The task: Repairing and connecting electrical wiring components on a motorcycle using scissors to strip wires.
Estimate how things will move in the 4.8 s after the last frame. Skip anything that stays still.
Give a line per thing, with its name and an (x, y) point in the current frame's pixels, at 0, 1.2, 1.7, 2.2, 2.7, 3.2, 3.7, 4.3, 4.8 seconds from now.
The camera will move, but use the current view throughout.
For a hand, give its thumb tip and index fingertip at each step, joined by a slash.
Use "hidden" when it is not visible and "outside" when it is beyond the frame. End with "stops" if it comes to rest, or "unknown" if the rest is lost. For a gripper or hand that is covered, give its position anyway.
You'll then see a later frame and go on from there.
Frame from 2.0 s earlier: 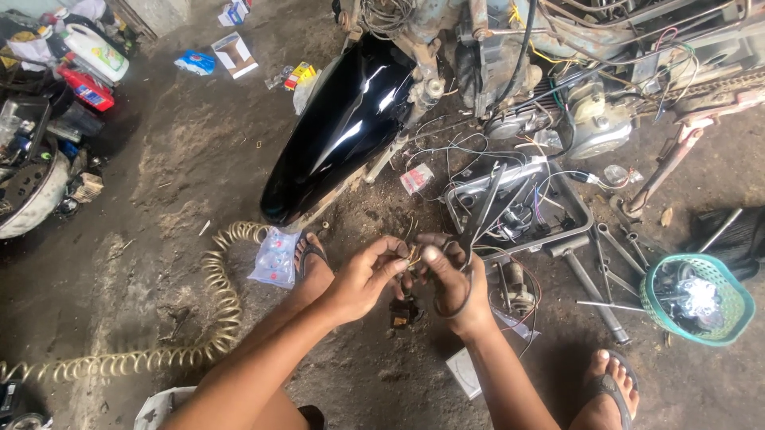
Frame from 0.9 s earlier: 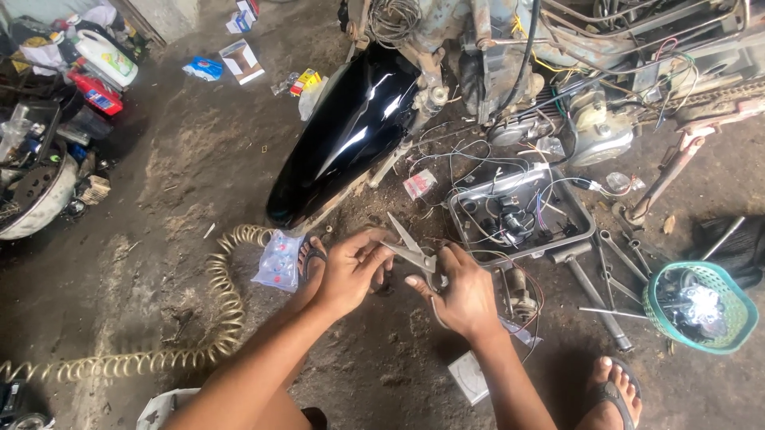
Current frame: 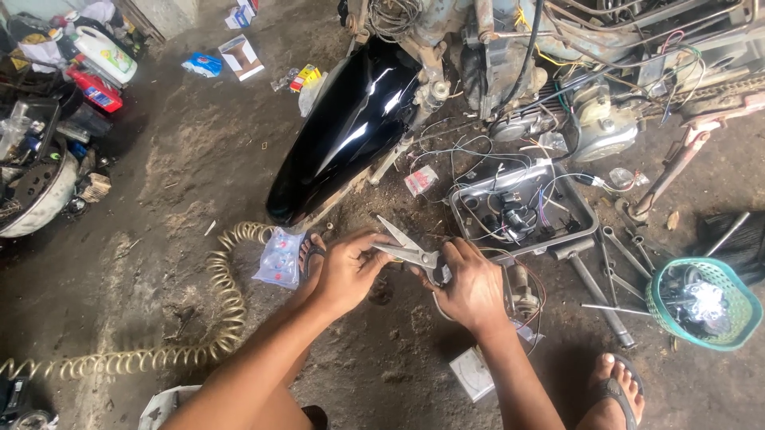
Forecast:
metal scissors: (427, 259) (428, 260) (425, 260) (427, 260) (482, 240) (463, 255) (466, 255) (468, 262) (479, 254)
black switch with short wires: (379, 288) (386, 293) (383, 293) (383, 294) (381, 301) (393, 294) (403, 306) (397, 304) (414, 309)
left hand: (394, 250)/(398, 244) (394, 250)/(401, 249) (393, 250)/(400, 251) (396, 253)/(400, 256) (398, 258)/(402, 256) (402, 257)/(406, 254) (407, 275)/(408, 265) (406, 270)/(406, 259) (401, 259)/(403, 253)
right hand: (413, 274)/(445, 265) (429, 271)/(445, 265) (426, 273)/(445, 268) (437, 276)/(448, 266) (459, 235)/(465, 236) (418, 267)/(417, 261) (423, 258)/(419, 261) (418, 262)/(418, 258) (436, 253)/(429, 255)

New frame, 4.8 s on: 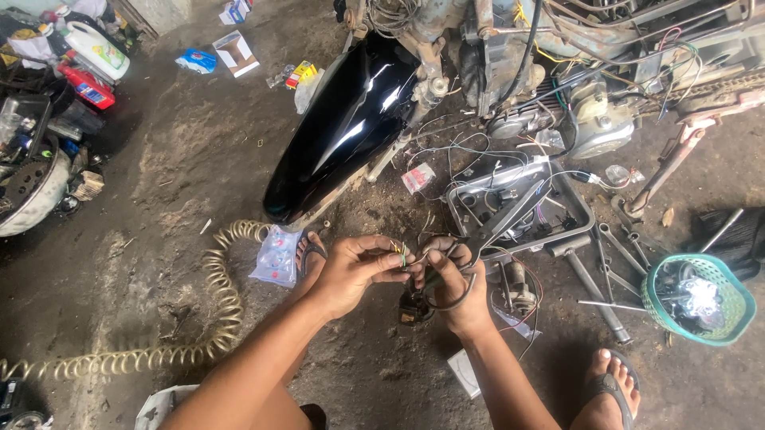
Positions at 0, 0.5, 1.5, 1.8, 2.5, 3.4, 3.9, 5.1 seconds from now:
metal scissors: (477, 251) (476, 253) (452, 254) (436, 254) (425, 264) (421, 262) (423, 262) (460, 247)
black switch with short wires: (412, 307) (409, 303) (403, 310) (400, 289) (398, 287) (392, 296) (393, 296) (400, 304)
left hand: (399, 257)/(401, 251) (400, 259)/(404, 250) (405, 280)/(408, 272) (393, 261)/(393, 254) (393, 258)/(390, 251) (382, 256)/(383, 252) (383, 255)/(384, 250) (405, 268)/(403, 258)
right hand: (434, 251)/(427, 252) (432, 253)/(425, 252) (413, 256)/(413, 264) (412, 264)/(430, 267) (413, 270)/(442, 276) (433, 274)/(443, 272) (438, 271)/(442, 270) (415, 253)/(412, 261)

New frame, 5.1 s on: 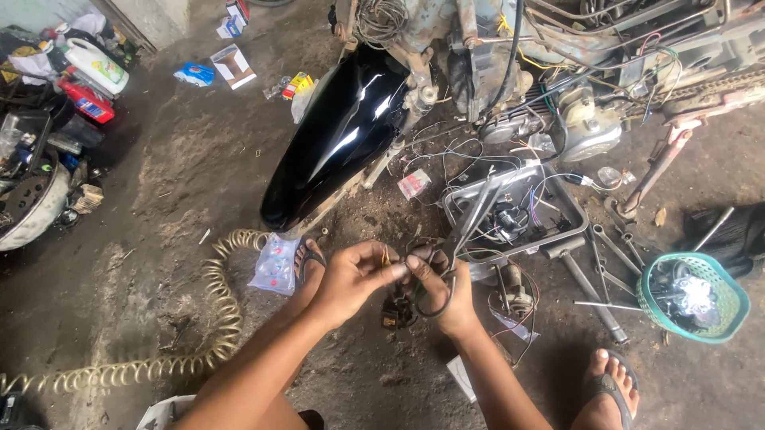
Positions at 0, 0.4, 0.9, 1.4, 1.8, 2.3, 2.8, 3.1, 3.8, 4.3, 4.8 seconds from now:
metal scissors: (455, 251) (434, 257) (411, 268) (414, 268) (411, 267) (414, 266) (413, 269) (414, 265) (408, 276) (422, 265) (440, 256)
black switch with short wires: (397, 308) (389, 292) (386, 292) (384, 294) (383, 293) (382, 292) (380, 292) (380, 296) (372, 298) (374, 298) (378, 319)
left hand: (401, 272)/(399, 263) (384, 257)/(387, 254) (384, 261)/(387, 254) (375, 258)/(377, 257) (376, 257)/(381, 252) (379, 255)/(380, 260) (378, 254)/(379, 259) (385, 259)/(388, 262) (378, 262)/(376, 266) (381, 272)/(386, 271) (397, 296)/(396, 293)
right hand: (411, 258)/(408, 266) (413, 266)/(422, 277) (396, 278)/(424, 279) (422, 279)/(432, 272) (402, 281)/(427, 275) (426, 278)/(432, 268) (425, 280)/(430, 277) (404, 274)/(430, 273) (397, 290)/(417, 288) (408, 277)/(412, 305) (395, 271)/(394, 266)

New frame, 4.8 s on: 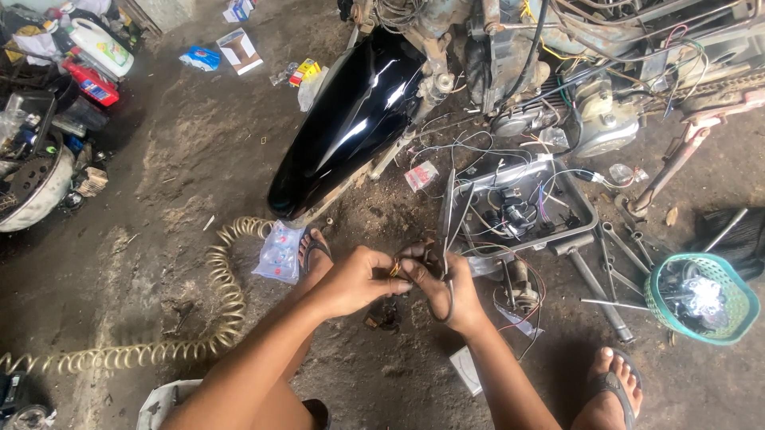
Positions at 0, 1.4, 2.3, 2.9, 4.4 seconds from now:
metal scissors: (447, 248) (470, 253) (420, 265) stops
black switch with short wires: (382, 311) (390, 297) (386, 288) (387, 285) (392, 294)
left hand: (402, 288)/(401, 285) (401, 262)/(403, 256) (388, 257)/(391, 245) (380, 253)/(384, 244) (398, 254)/(402, 255)
right hand: (401, 262)/(401, 258) (419, 251)/(417, 256) (404, 274)/(432, 272) (415, 270)/(438, 272) (418, 272)/(437, 275)

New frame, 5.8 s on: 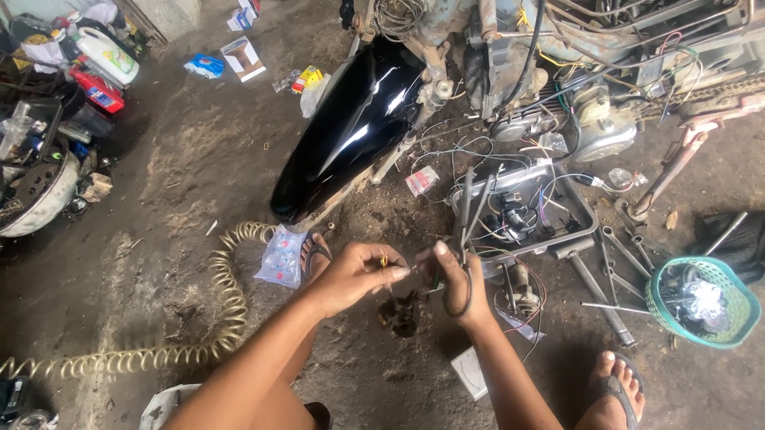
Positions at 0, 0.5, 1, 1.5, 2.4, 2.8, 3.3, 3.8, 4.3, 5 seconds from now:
metal scissors: (463, 245) (437, 264) (461, 257) (414, 367) (411, 396) stops
black switch with short wires: (402, 315) (394, 315) (404, 317) (412, 313) (413, 316) (409, 306) (424, 315) stops
green test lead with clip: hidden hidden hidden (429, 273) (429, 273) (409, 278) (388, 282) (412, 231) (423, 235) (425, 241)
red test lead: hidden hidden hidden (441, 247) (430, 240) (424, 249) (431, 225) (447, 243) (453, 261) (453, 266)
left hand: (399, 275)/(401, 274) (407, 282)/(404, 260) (408, 287)/(404, 255) (410, 297)/(418, 274) (430, 372)/(423, 370) (387, 288)/(388, 292) (386, 305)/(384, 296) (413, 226)/(416, 234) (425, 240)/(423, 241) (427, 247)/(427, 243)
right hand: (439, 242)/(423, 268) (402, 274)/(405, 273) (427, 258)/(428, 265) (405, 383)/(412, 397) (452, 263)/(450, 260) (431, 263)/(437, 248) (440, 233)/(443, 242) (458, 255)/(451, 252) (458, 276)/(459, 277) (462, 284)/(459, 282)

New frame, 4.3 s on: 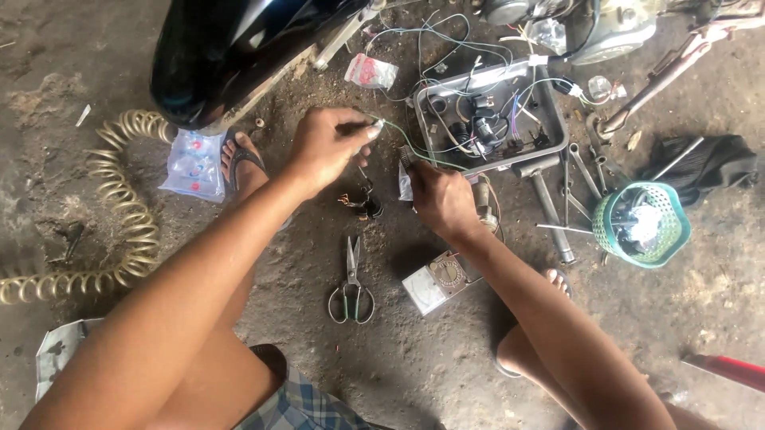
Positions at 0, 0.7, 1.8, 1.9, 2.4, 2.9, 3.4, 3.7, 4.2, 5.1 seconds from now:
green test lead with clip: (374, 127) (377, 134) (384, 139) (384, 139) (383, 143) (382, 140) (386, 140) (391, 143) (379, 149) (375, 160)
red test lead: (411, 161) (408, 164) (433, 168) (433, 168) (433, 168) (433, 168) (413, 118) (412, 117) (404, 143) (389, 149)
left hand: (375, 130)/(371, 129) (376, 139)/(375, 131) (380, 151)/(378, 137) (382, 151)/(378, 137) (381, 154)/(377, 139) (381, 152)/(377, 135) (391, 150)/(386, 141) (394, 145)/(384, 143) (375, 156)/(363, 116) (353, 191)/(346, 182)
right hand: (412, 175)/(412, 174) (416, 184)/(412, 180) (449, 272)/(450, 269) (447, 272)/(448, 271) (448, 267)/(448, 267) (421, 197)/(425, 203) (381, 165)/(393, 108) (393, 157)/(392, 127) (381, 173)/(375, 141) (369, 181)/(379, 142)

